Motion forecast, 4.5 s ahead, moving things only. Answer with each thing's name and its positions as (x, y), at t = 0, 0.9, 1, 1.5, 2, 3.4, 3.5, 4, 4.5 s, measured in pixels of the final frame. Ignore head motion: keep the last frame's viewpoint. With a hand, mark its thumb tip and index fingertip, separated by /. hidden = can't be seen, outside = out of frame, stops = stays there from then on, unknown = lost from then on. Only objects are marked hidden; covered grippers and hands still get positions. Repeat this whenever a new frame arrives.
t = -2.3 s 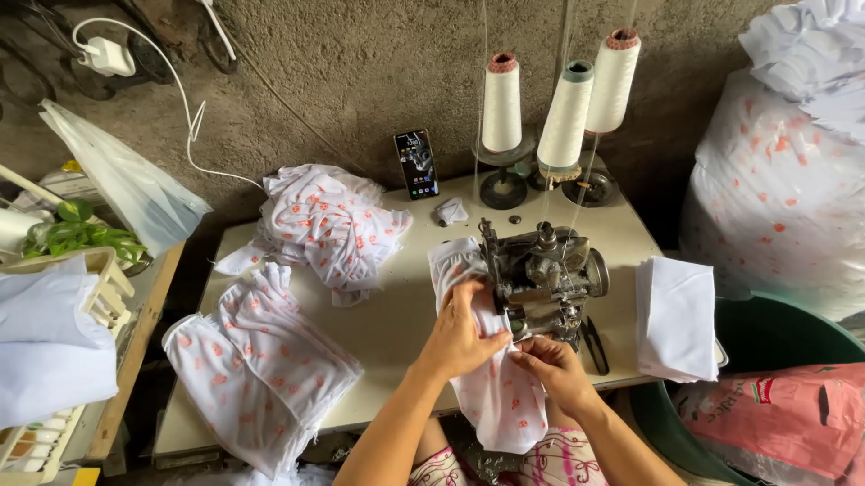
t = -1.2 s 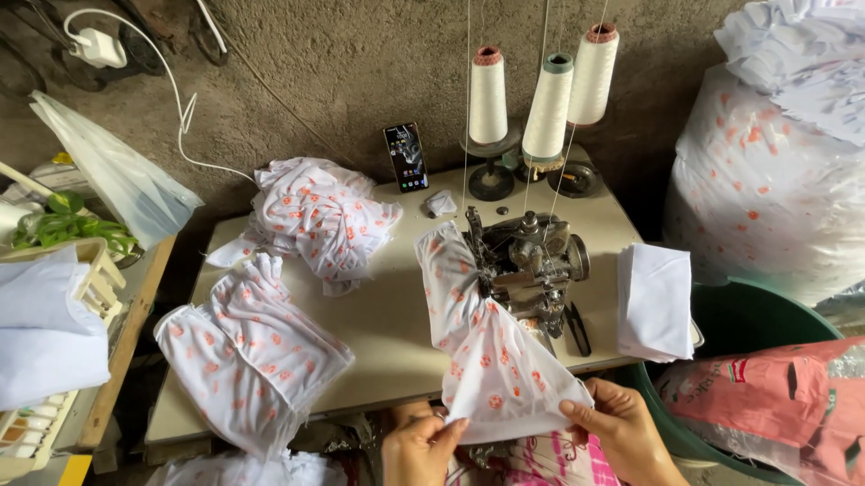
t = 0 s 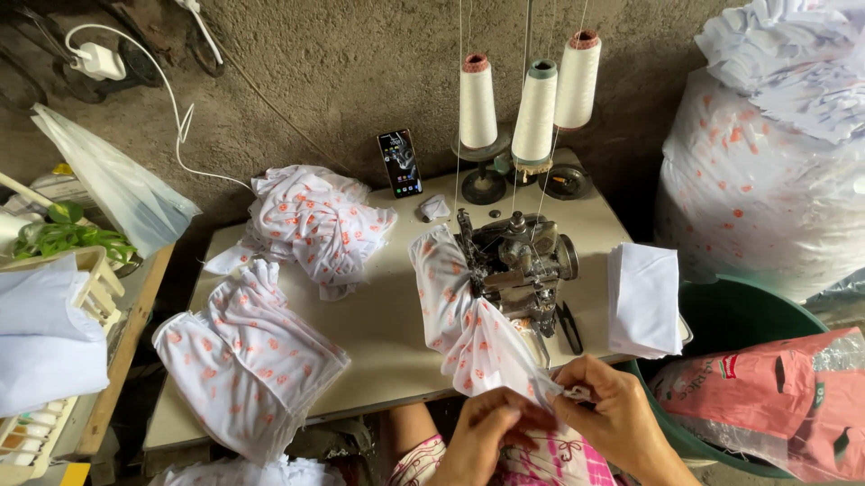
white baby pants with orange print: (473, 331) (465, 336) (463, 333) (461, 335) (459, 333) (458, 316) (457, 306) (458, 305) (448, 288)
left hand: (523, 404)/(542, 416) (434, 317)/(401, 321) (438, 328)/(433, 325) (422, 315)/(394, 306) (418, 318)/(395, 308) (482, 319)/(480, 300) (486, 319)/(477, 303) (455, 277)/(449, 266) (437, 243)/(434, 250)
right hand: (551, 399)/(560, 394) (531, 426)/(530, 420) (526, 415)/(520, 401) (533, 429)/(535, 432) (532, 406)/(538, 405) (491, 384)/(493, 387) (489, 381)/(491, 383) (491, 348)/(503, 350) (486, 323)/(477, 306)

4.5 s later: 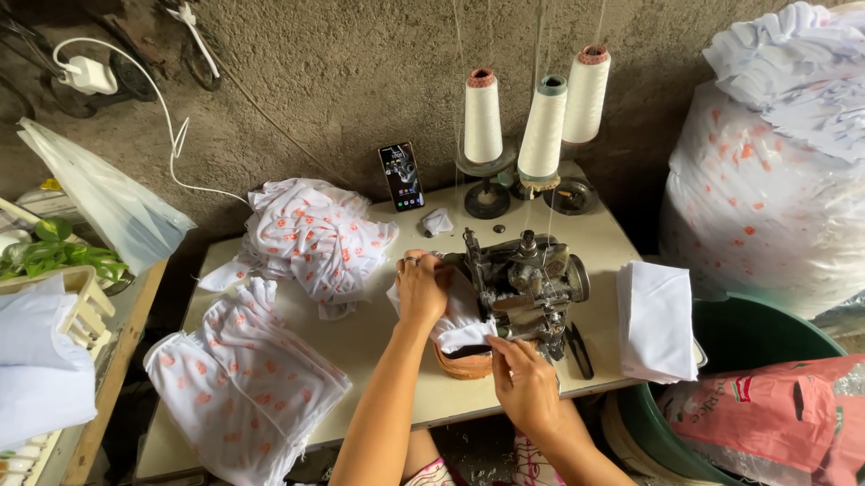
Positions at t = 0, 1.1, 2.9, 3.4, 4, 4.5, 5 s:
white baby pants with orange print: (457, 313) (461, 398) outside outside (165, 393) (210, 404) (210, 404)
left hand: (445, 265)/(441, 271) (463, 416)/(463, 401) unknown
right hand: (498, 352)/(489, 334) (509, 361)/(505, 367) (462, 454)/(448, 457) (336, 390)/(328, 348) (276, 358)/(268, 350) (368, 452)/(365, 436) unknown

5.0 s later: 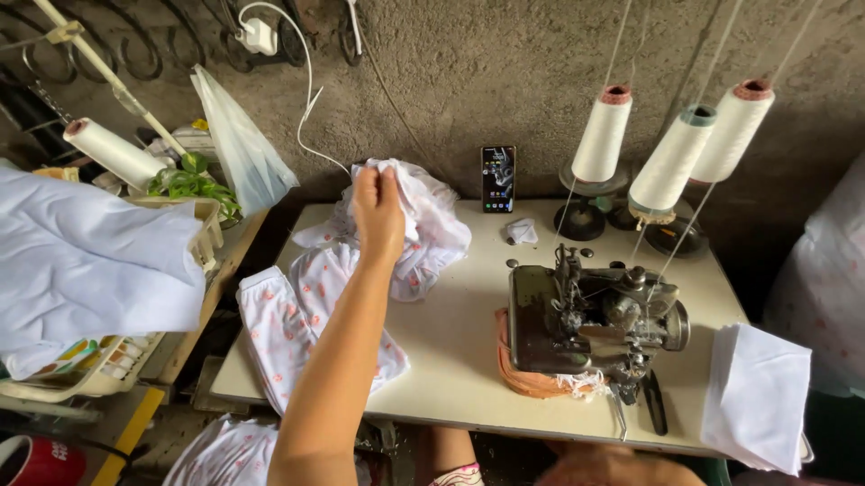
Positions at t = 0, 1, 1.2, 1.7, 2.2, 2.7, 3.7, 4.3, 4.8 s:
white baby pants with orange print: (403, 203) (614, 471) (619, 485) (570, 476) (526, 435) (525, 452) (528, 423) (563, 445) (568, 439)
left hand: (389, 174)/(383, 188) outside outside (615, 404)/(595, 393) (542, 383)/(542, 374) (516, 371)/(512, 374) (563, 337)/(561, 333) (570, 380)/(572, 350) (574, 375)/(580, 349)

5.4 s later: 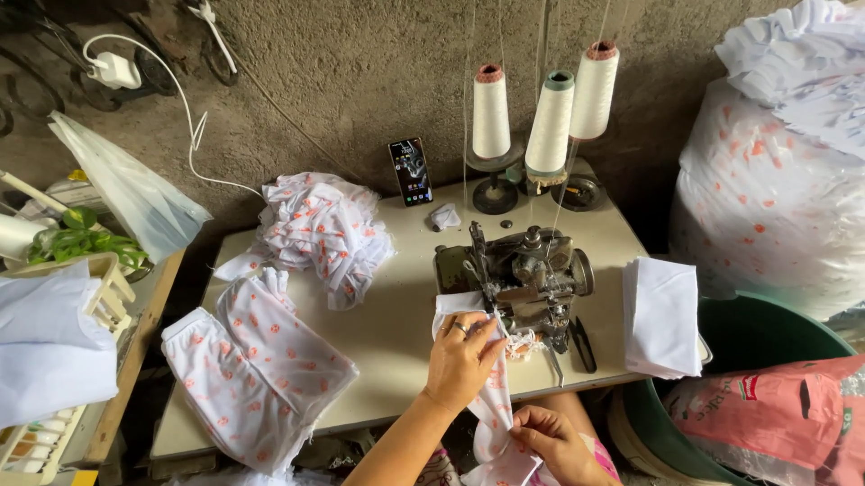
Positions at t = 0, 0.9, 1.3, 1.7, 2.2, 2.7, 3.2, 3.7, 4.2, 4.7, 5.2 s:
white baby pants with orange print: (492, 389) (487, 369) (484, 354) (479, 337) (490, 347) (485, 344) (490, 344) (488, 339) (499, 342) (473, 340) (463, 324)
left hand: (503, 335)/(496, 318) (501, 336)/(497, 321) (495, 325)/(467, 281) (495, 364)/(481, 358) (495, 406)/(499, 409) (541, 432)/(516, 409) (561, 434)/(541, 408) (569, 450)/(544, 408) (470, 356)/(473, 353) (426, 323)/(415, 325) (494, 345)/(491, 331)
right hand: (513, 428)/(512, 430) (508, 361)/(505, 366) (508, 345)/(506, 359) (521, 384)/(519, 396) (551, 408)/(552, 404) (560, 425)/(564, 416) (573, 433)/(572, 428) (566, 433)/(573, 422) (604, 395)/(604, 396) (530, 443)/(536, 438) (529, 442)/(532, 440)

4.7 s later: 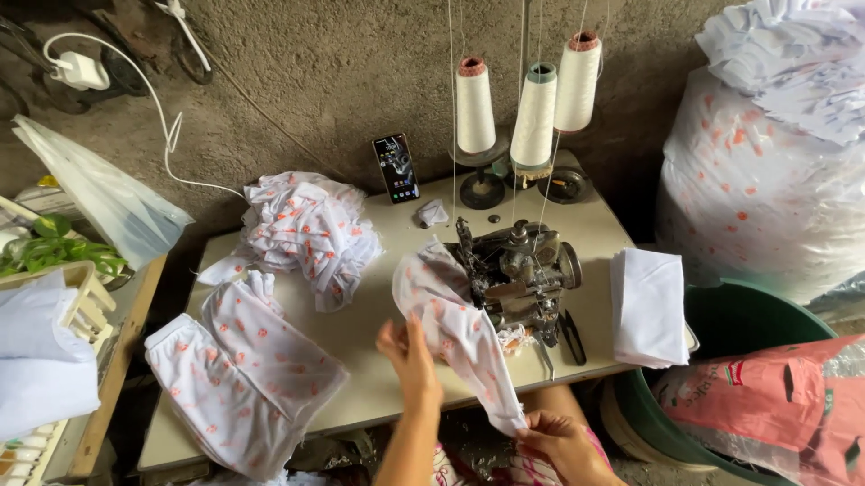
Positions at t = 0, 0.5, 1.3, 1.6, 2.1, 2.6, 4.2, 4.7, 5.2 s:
white baby pants with orange print: (459, 335) (449, 319) (454, 321) (453, 319) (451, 314) (449, 292) (478, 418) (433, 444) (447, 472)
left hand: (411, 320)/(401, 322) (479, 340)/(475, 325) (488, 338)/(481, 315) (487, 332)/(480, 315) (430, 268)/(443, 250) (418, 239)/(422, 242) outside/(360, 482) unknown
right hand: (519, 435)/(524, 430) (517, 434)/(521, 432) (500, 401)/(503, 403) (500, 384)/(512, 382) (489, 353)/(487, 336) (486, 333)/(483, 312) (549, 384)/(546, 376) (474, 390)/(421, 405) outside

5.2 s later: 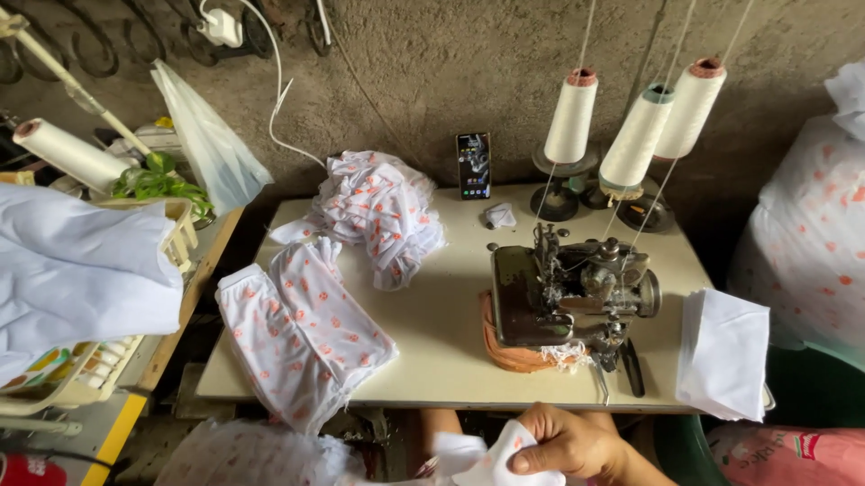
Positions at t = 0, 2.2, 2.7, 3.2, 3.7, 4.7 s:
white baby pants with orange print: (489, 462) (302, 325) stops
white baby pants with orange print: hidden (379, 190) (513, 322) (537, 420) (594, 395) (534, 400)
left hand: (342, 471)/(341, 477) (378, 184)/(374, 182) (485, 283)/(491, 248) (461, 353)/(466, 336) outside (564, 337)/(563, 330)
right hand: (516, 467)/(506, 472) (567, 432)/(539, 427) (525, 328)/(581, 268) (627, 420)/(607, 387) (595, 358)/(584, 352) (545, 414)/(550, 408)

